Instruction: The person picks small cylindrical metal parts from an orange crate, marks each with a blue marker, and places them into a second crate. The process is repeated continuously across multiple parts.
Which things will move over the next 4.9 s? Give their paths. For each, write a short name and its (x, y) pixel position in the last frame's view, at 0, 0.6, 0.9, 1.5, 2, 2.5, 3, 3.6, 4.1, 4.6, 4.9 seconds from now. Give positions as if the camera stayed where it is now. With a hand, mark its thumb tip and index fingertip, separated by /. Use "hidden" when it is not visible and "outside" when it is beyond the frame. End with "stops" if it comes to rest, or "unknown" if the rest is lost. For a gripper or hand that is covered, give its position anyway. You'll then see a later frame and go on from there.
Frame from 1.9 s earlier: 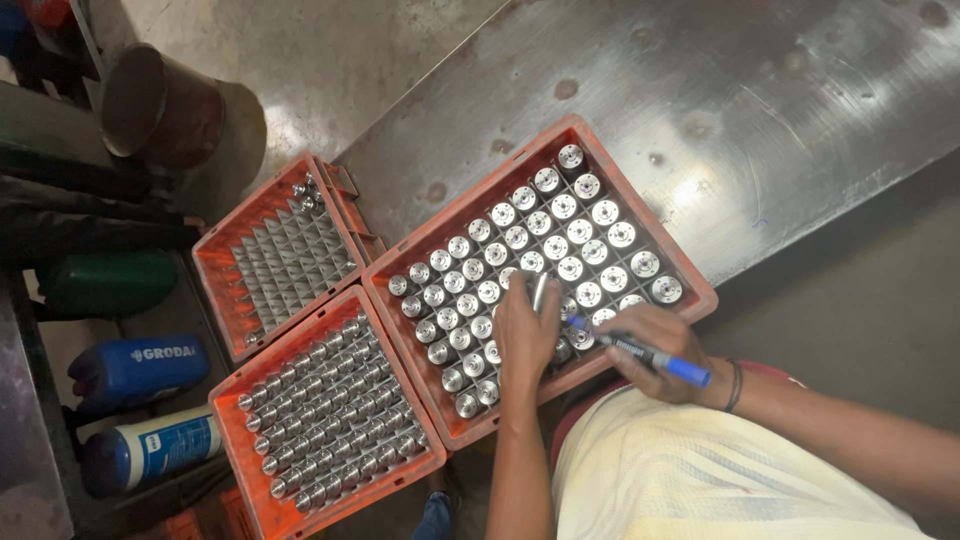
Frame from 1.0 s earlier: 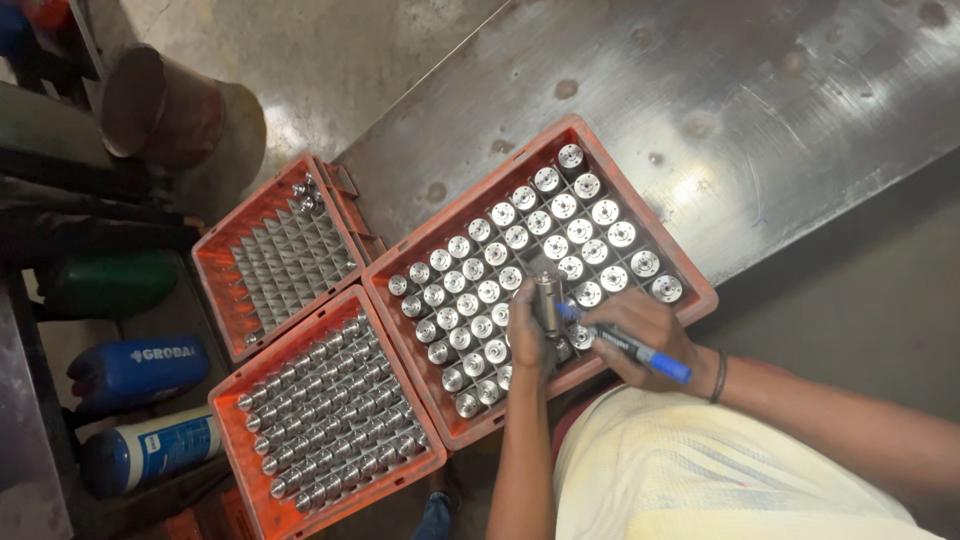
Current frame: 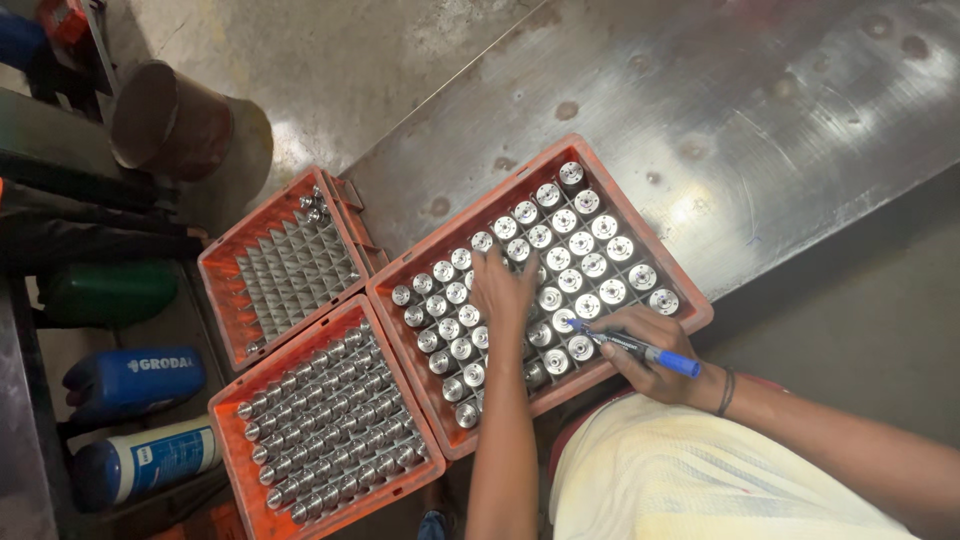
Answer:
blue marker: (634, 347) (614, 354) (612, 367) (623, 343) (609, 362) (611, 359) (620, 337) (597, 363) (611, 355) (610, 343) (609, 337)
metal cylinder: (518, 249) (544, 309) (546, 312) (517, 251) stops
metal cylinder: (504, 226) (504, 226) (504, 226) (504, 226) (500, 275) (541, 306) (508, 228) stops
metal cylinder: (482, 240) (482, 240) (482, 240) (482, 240) (482, 240) (482, 240) (486, 244) (505, 300) (537, 314) (487, 243) (487, 243)
left hand: (536, 257)/(500, 247) (520, 286)/(540, 283) (538, 290)/(538, 285) (522, 241)/(487, 229) (467, 258)/(497, 244) (540, 283)/(530, 270) (521, 251)/(478, 227) (480, 271)/(512, 264) (535, 292)/(529, 286) (492, 265)/(457, 247) (478, 260)/(452, 256)
right hand: (607, 345)/(599, 328) (590, 351)/(582, 333) (590, 368)/(582, 351) (595, 343)/(590, 327) (588, 360)/(578, 341) (590, 362)/(580, 346) (595, 338)/(588, 319) (577, 361)/(567, 345) (584, 356)/(576, 340) (583, 344)/(577, 326) (584, 339)/(576, 323)

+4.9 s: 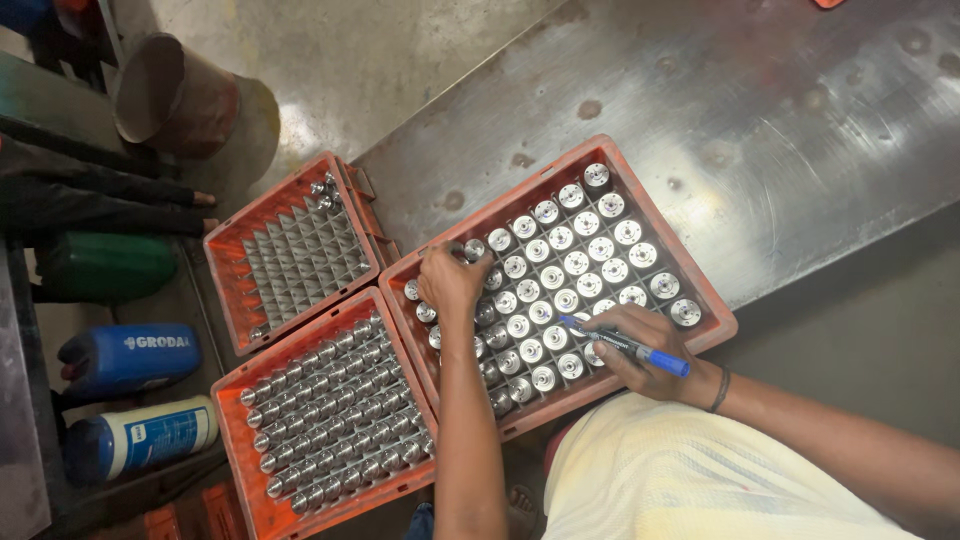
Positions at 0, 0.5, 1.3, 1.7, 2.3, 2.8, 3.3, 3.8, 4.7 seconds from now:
blue marker: (624, 343) (604, 378) (606, 363) (613, 350) (598, 380) (600, 381) (611, 357) (605, 362) (617, 350)
metal cylinder: (474, 251) (482, 289) (511, 305) (478, 253) (478, 253) (478, 253) (478, 253) (478, 253) hidden
metal cylinder: hidden hidden (489, 279) (489, 278) (530, 320) (517, 321) (505, 299) (491, 277) (491, 277)
metal cylinder: hidden (515, 266) (515, 266) (515, 266) (515, 266) (515, 266) (515, 266) (531, 309) (513, 264)
left hand: (490, 257)/(464, 251) (450, 276)/(475, 257) (493, 277)/(503, 277) (504, 284)/(472, 273) (508, 301)/(527, 298) (503, 299)/(515, 289) (530, 272)/(495, 264) (511, 291)/(533, 285) (528, 290)/(506, 283)
right hand: (598, 344)/(591, 327) (584, 375)/(573, 357) (582, 363)/(572, 349) (587, 351)/(578, 335) (575, 380)/(567, 363) (577, 381)/(566, 367) (584, 359)/(575, 342) (581, 361)/(567, 343) (589, 352)/(581, 333)

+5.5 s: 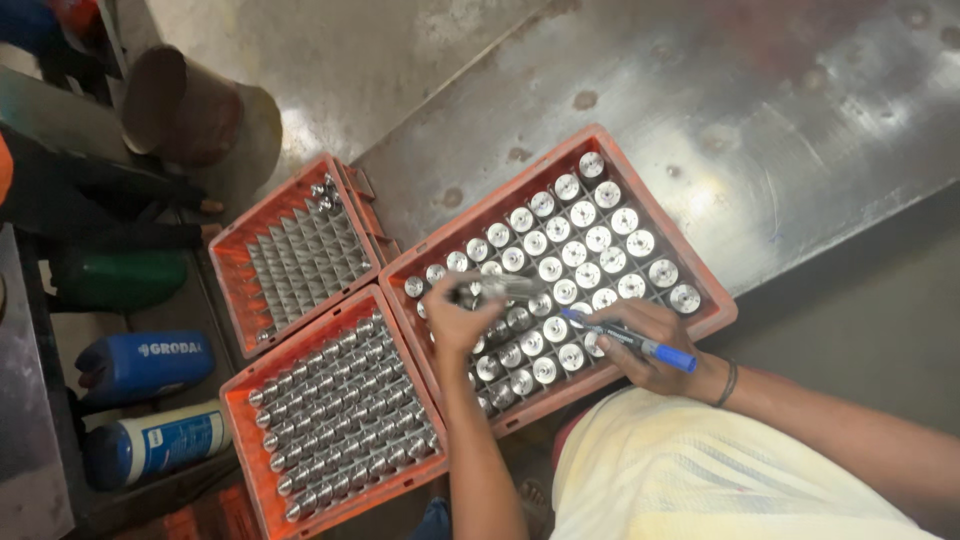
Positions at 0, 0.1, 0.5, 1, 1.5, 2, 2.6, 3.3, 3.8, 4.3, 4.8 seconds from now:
blue marker: (629, 337) (618, 359) (622, 361) (625, 354) (626, 348) (610, 368) (610, 357) (585, 374) (594, 367) (593, 362) (571, 400)
metal cylinder: (506, 287) (498, 299) (540, 316) (522, 294) (529, 281) (529, 281) (529, 281) (529, 281) hidden hidden hidden
metal cylinder: hidden hidden (505, 295) (495, 299) (483, 304) (529, 328) (503, 306) (511, 296) stops
metal cylinder: hidden hidden hidden hidden hidden (488, 309) (492, 317) (500, 331) (495, 338) (440, 311) (440, 311)
metal cylinder: hidden hidden hidden hidden hidden hidden hidden (467, 321) (467, 321) (468, 323) (476, 345)
left hand: (504, 288)/(490, 274) (467, 300)/(490, 270) (511, 295)/(531, 289) (539, 296)/(508, 276) (487, 305)/(468, 293) (504, 313)/(520, 300) (517, 321)/(490, 297) (480, 310)/(509, 299) (505, 320)/(512, 306) (494, 333)/(454, 315) (446, 322)/(475, 308)
right hand: (599, 338)/(591, 319) (594, 359)/(584, 344) (594, 363)/(586, 343) (596, 355)/(588, 338) (597, 350)/(591, 332) (583, 373)/(573, 355) (585, 359)/(574, 344) (563, 379)/(551, 363) (569, 369)/(558, 353) (568, 366)/(557, 353) (552, 402)/(540, 387)

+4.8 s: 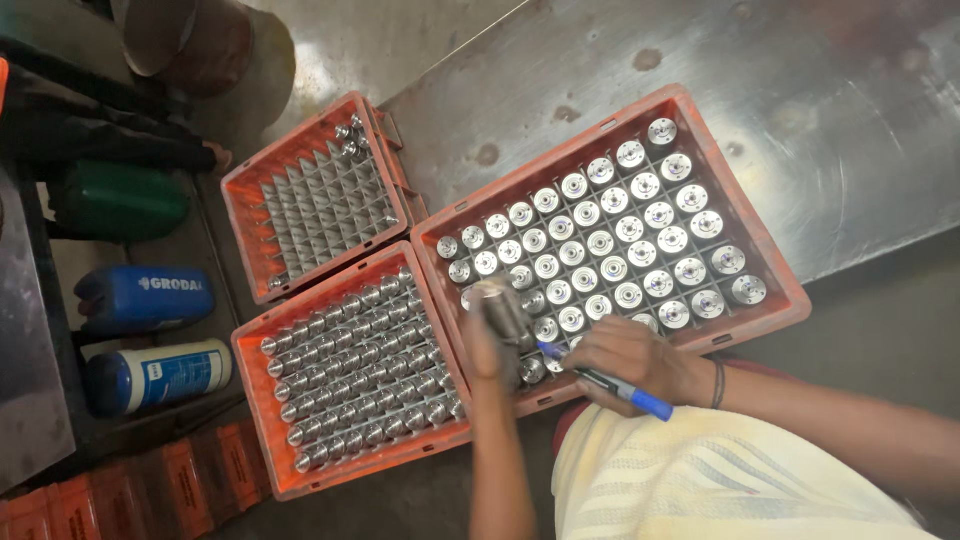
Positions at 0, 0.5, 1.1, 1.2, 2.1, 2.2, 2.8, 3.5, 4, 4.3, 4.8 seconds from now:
blue marker: (605, 381) (615, 372) (609, 348) (609, 346) (602, 361) (592, 378) (603, 354) (601, 359) (600, 352) stops
metal cylinder: (502, 314) (536, 323) (474, 300) (474, 300) hidden hidden hidden hidden hidden hidden hidden
metal cylinder: (472, 299) (472, 299) hidden hidden (521, 325) (512, 323) hidden hidden hidden hidden hidden
metal cylinder: hidden (462, 272) (462, 272) (462, 272) (462, 272) (462, 272) (461, 271) (523, 320) (462, 277) stops
metal cylinder: hidden hidden hidden hidden (489, 262) (489, 262) (489, 262) (489, 262) (489, 262) (488, 261) (531, 301)
left hand: (473, 287)/(504, 275) (532, 302)/(524, 286) (495, 312)/(458, 292) (492, 314)/(459, 295) (511, 308)/(516, 299) (496, 306)/(510, 298) (476, 279)/(445, 268) (506, 298)/(520, 290) (478, 283)/(443, 269) (503, 274)/(471, 258) (508, 281)/(532, 276)
right hand: (584, 380)/(573, 365) (589, 372)/(579, 357) (582, 350)/(574, 333) (584, 348)/(575, 330) (574, 363)/(565, 345) (571, 380)/(560, 362) (580, 354)/(569, 338) (575, 362)/(566, 344) (574, 354)/(563, 340) (577, 349)/(568, 332) (575, 347)/(566, 331)

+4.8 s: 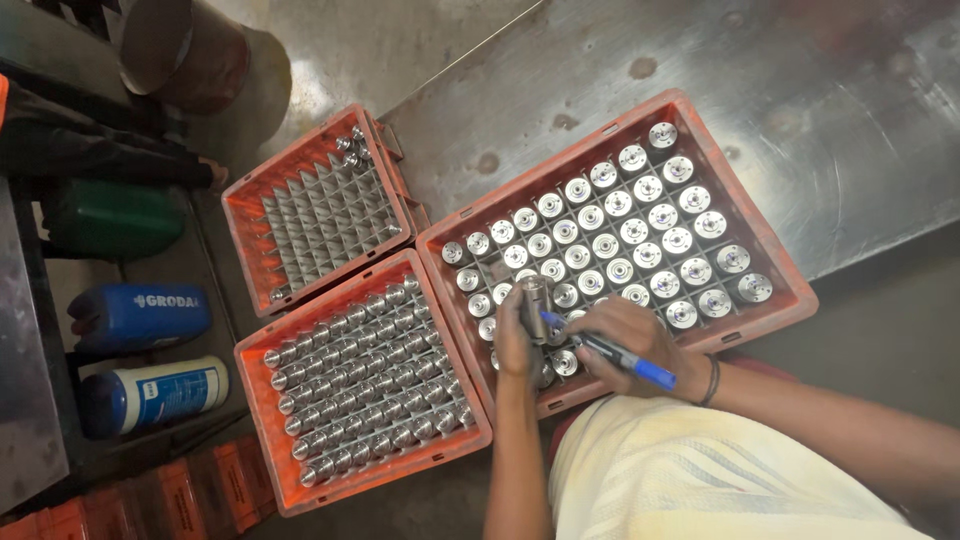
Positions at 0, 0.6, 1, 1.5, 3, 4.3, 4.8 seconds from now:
blue marker: (609, 349) (613, 355) (618, 349) (619, 345) (609, 349) (627, 339) (620, 355)
metal cylinder: (535, 307) (493, 285) (492, 277) (490, 266) (490, 266) hidden hidden
metal cylinder: (516, 256) (516, 256) (513, 253) (541, 299) (514, 255) stops
metal cylinder: (502, 231) (502, 231) (502, 231) (502, 231) (533, 297) (500, 230) (500, 230)
metal cylinder: (477, 243) (477, 243) (477, 243) (477, 243) (477, 243) (452, 252) (539, 308)
left hand: (511, 288)/(535, 282) (507, 282)/(498, 275) (528, 264)/(497, 252) (520, 275)/(549, 272) (506, 268)/(538, 265) (458, 255)/(448, 236) (513, 287)/(538, 283)
right hand: (583, 351)/(573, 334) (588, 358)/(576, 342) (592, 350)/(584, 332) (592, 346)/(586, 325) (587, 351)/(581, 327) (599, 341)/(590, 319) (593, 355)/(585, 336)

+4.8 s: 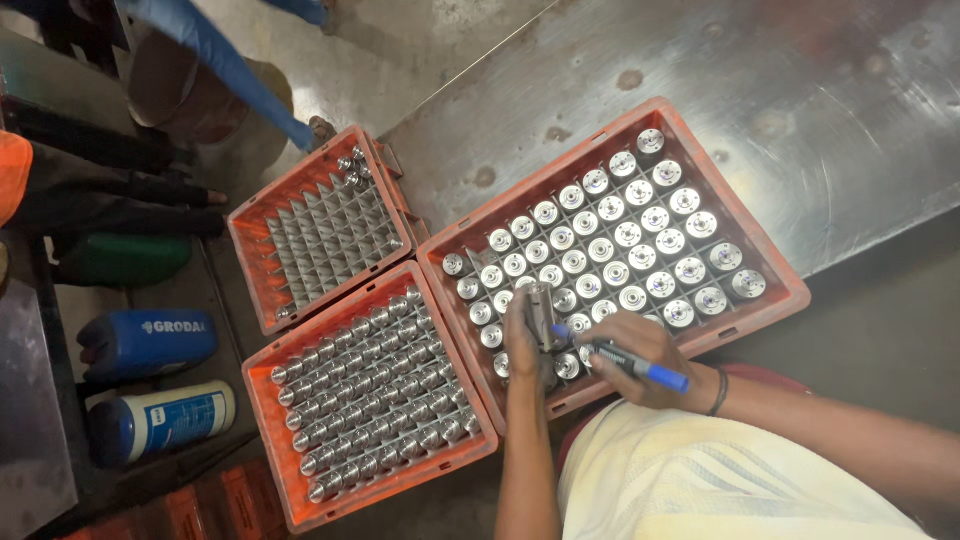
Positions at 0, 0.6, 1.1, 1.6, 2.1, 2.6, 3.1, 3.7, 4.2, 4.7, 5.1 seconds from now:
blue marker: (621, 357) (614, 351) (624, 343) (605, 361) (607, 353) (696, 309) (791, 315) (750, 349) (765, 348) (800, 308) (777, 313)
metal cylinder: (540, 315) (476, 251) stops
metal cylinder: (453, 264) (440, 270) (426, 277) (525, 317) (464, 280) (452, 264) stops
metal cylinder: hidden hidden hidden hidden hidden hidden hidden hidden (669, 278) (669, 278) (645, 292)
left hand: (514, 296)/(538, 292) (489, 277)/(453, 253) (426, 276)/(408, 256) (499, 300)/(520, 288) (479, 275)/(453, 269) (533, 274)/(506, 260) (650, 299)/(614, 290) (605, 281)/(629, 280) (644, 311)/(622, 278) (670, 297)/(637, 285) (614, 273)/(645, 270)
right hand: (594, 359)/(586, 339) (589, 352)/(580, 336) (597, 345)/(588, 326) (580, 364)/(571, 345) (582, 355)/(572, 341) (663, 307)/(657, 285) (758, 311)/(745, 291) (709, 345)/(705, 323) (731, 340)/(726, 320) (764, 302)/(752, 284) (741, 318)/(736, 299)

